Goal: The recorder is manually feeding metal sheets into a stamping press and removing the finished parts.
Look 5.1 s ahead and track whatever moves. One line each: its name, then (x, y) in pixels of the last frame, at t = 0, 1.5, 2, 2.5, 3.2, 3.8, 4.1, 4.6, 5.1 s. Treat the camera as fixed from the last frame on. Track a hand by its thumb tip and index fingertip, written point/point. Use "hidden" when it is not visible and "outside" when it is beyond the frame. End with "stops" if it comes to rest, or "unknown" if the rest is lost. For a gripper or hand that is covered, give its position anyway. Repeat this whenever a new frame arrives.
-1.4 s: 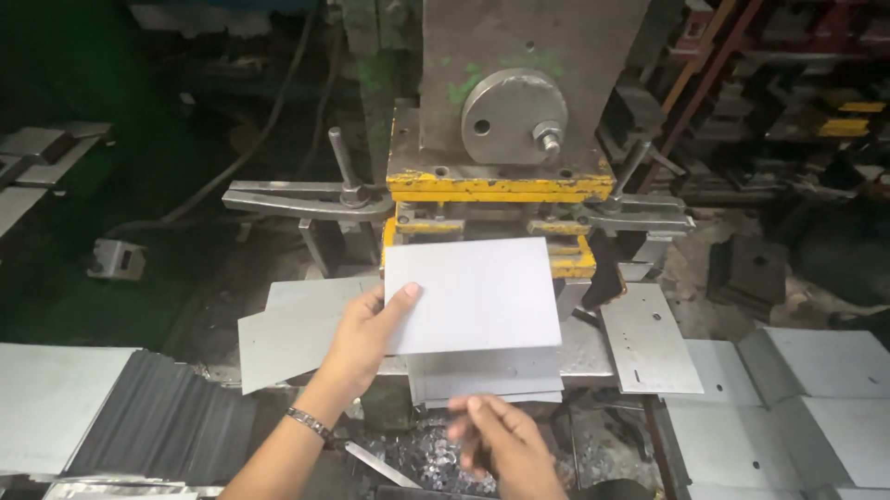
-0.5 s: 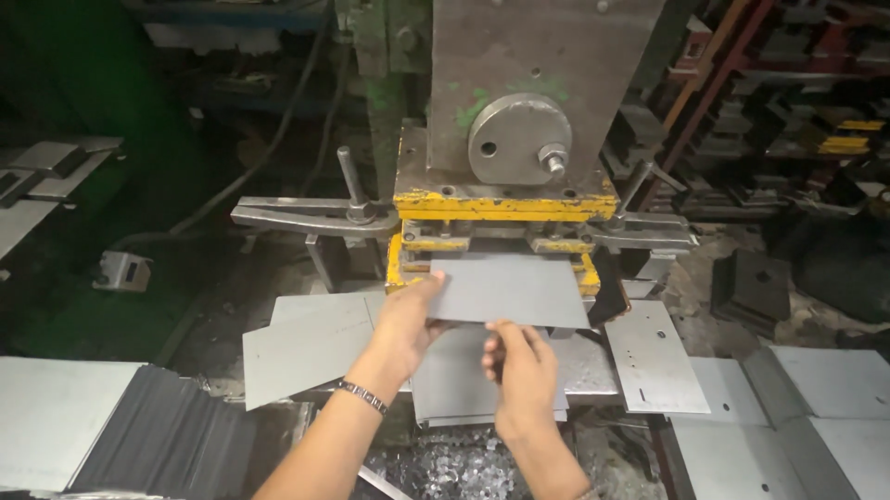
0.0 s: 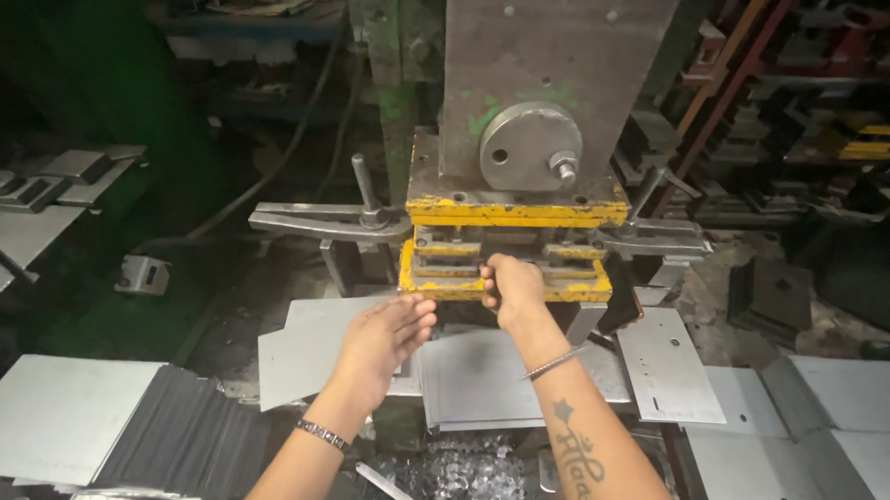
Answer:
grey rectangular metal sheet: (506, 261) (502, 261) (502, 260) (497, 374) (487, 374) stops
grey rectangular metal sheet: (316, 360) (316, 360) (316, 360) (323, 348) (443, 393) (496, 269) (502, 261) (501, 260) (501, 268)
left hand: (406, 297)/(420, 297) (394, 372)/(370, 326) (395, 374)/(370, 326) (357, 382)/(359, 339) (413, 328)/(414, 339) (401, 383)/(364, 321) stops
right hand: (491, 260)/(488, 265) (501, 253)/(496, 252) (504, 256)/(502, 259) (509, 417)/(503, 439) (454, 416)/(443, 403) (498, 287)/(484, 286) (499, 257)/(487, 261) (507, 259)/(500, 259) (506, 261)/(494, 270)

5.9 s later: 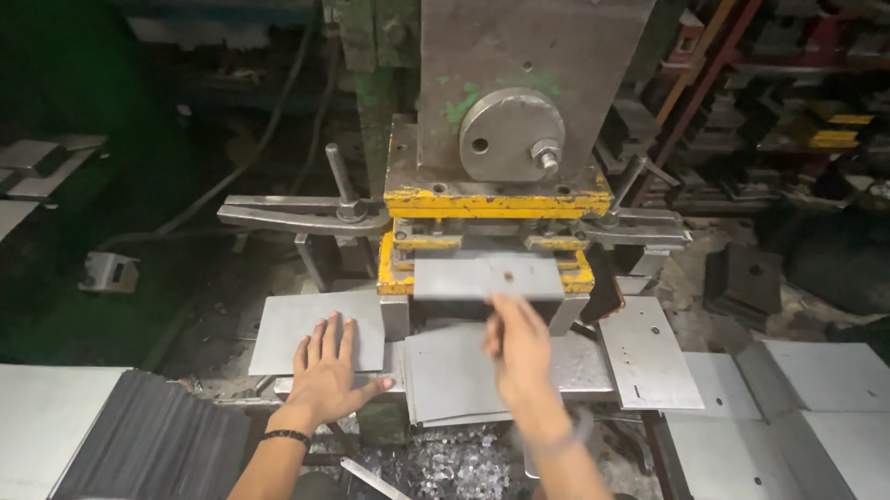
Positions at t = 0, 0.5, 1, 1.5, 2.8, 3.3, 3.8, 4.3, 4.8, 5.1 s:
grey rectangular metal sheet: (487, 278) (486, 379) stops
grey rectangular metal sheet: (317, 331) (328, 335) (312, 345) (320, 346) (489, 263) (491, 261) (490, 260) (489, 259) (489, 257) (490, 336)
left hand: (390, 383)/(344, 320) (326, 325)/(295, 298) (302, 395)/(276, 352) (246, 346)/(266, 346) (369, 378)/(331, 327) (369, 378)/(331, 326) (368, 377)/(331, 325) (368, 373)/(331, 323) (367, 375)/(329, 324) (370, 368)/(332, 317)
right hand: (500, 299)/(496, 308) (499, 423)/(492, 452) (503, 454)/(494, 476) (490, 451)/(482, 466) (489, 253)/(478, 258) (487, 252)/(481, 258) (487, 255)/(481, 264) (494, 246)/(486, 250) (493, 250)/(490, 255) (506, 381)/(497, 389)

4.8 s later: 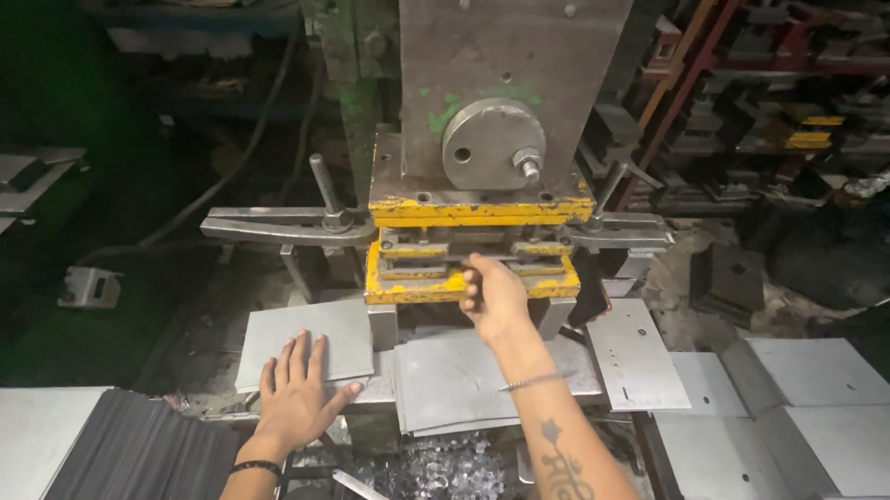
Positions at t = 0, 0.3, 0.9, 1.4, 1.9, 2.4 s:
grey rectangular metal sheet: (473, 265) (476, 344) (473, 376) stops
grey rectangular metal sheet: (306, 343) (306, 343) (312, 354) (303, 337) (303, 366) (303, 363)
left hand: (354, 387)/(314, 338) (357, 380)/(317, 330) (339, 412)/(335, 356) (276, 316)/(271, 304) (365, 438)/(337, 370) (259, 402)/(260, 410)
right hand: (476, 258)/(474, 263) (494, 388)/(484, 397) (484, 445)/(473, 465) (482, 448)/(473, 468) (472, 467)/(461, 482) (477, 467)/(467, 482)

